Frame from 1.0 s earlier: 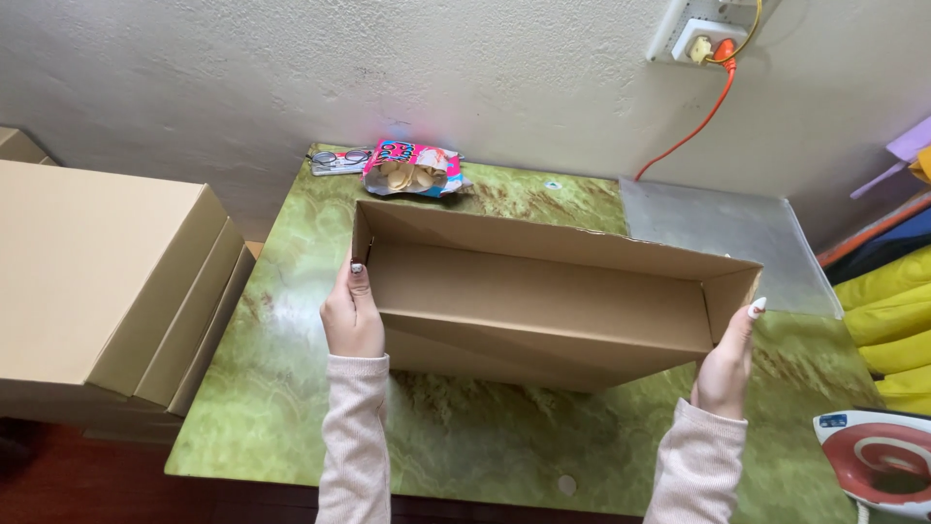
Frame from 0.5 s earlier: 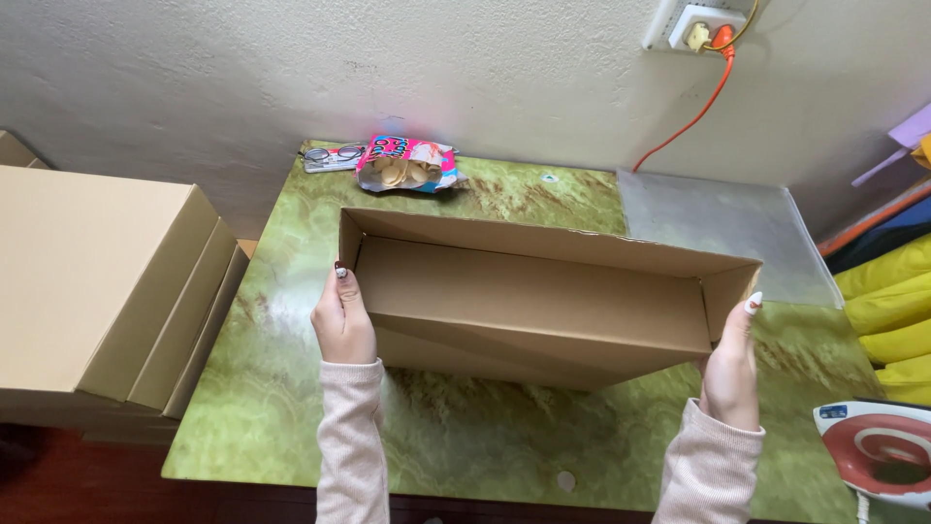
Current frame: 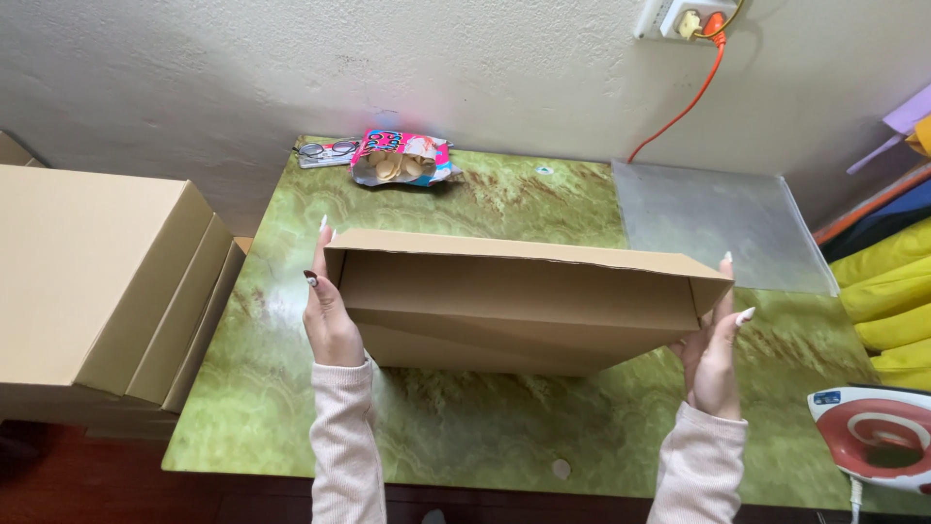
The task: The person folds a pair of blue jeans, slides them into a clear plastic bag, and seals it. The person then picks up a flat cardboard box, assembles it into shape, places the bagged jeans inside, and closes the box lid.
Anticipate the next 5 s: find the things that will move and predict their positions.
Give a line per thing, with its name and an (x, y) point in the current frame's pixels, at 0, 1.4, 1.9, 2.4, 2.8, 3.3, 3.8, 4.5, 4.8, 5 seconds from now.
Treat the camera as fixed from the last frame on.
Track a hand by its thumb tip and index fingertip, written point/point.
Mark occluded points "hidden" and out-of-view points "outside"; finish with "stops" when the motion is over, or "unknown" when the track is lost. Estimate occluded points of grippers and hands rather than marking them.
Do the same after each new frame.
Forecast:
large brown cardboard box: (521, 303) (500, 429) (476, 483) (307, 436) (61, 416) outside outside outside outside (10, 238)
left hand: (305, 272)/(322, 225) outside/(347, 494) outside outside outside outside outside outside outside outside
right hand: (753, 312)/(725, 260) outside/(653, 485) outside outside/(516, 495) (257, 490)/(283, 459) (122, 418)/(165, 396) (98, 312)/(137, 302) (32, 307)/(78, 298) (43, 322)/(81, 321) (139, 334)/(168, 334)

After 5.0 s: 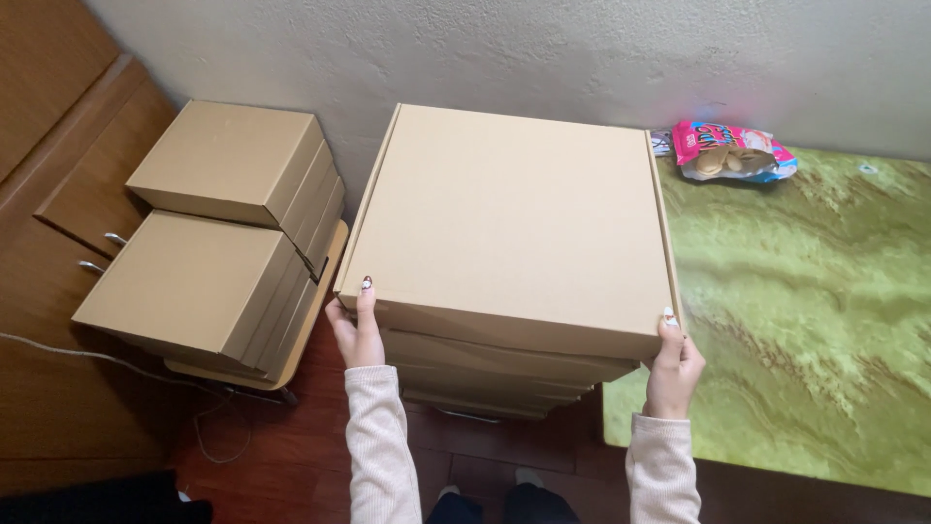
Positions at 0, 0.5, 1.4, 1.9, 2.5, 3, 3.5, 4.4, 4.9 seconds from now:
left hand: (368, 283)/(354, 293) (359, 295)/(344, 295) (312, 322)/(318, 317) (447, 358)/(449, 355) (658, 481)/(663, 477) (743, 441)/(749, 442) (776, 311)/(785, 312) (731, 280)/(733, 281) (792, 377)/(797, 379)
right hand: (668, 326)/(662, 325) (661, 327)/(662, 317) (704, 405)/(686, 382) (795, 473)/(775, 452) outside outside outside outside outside

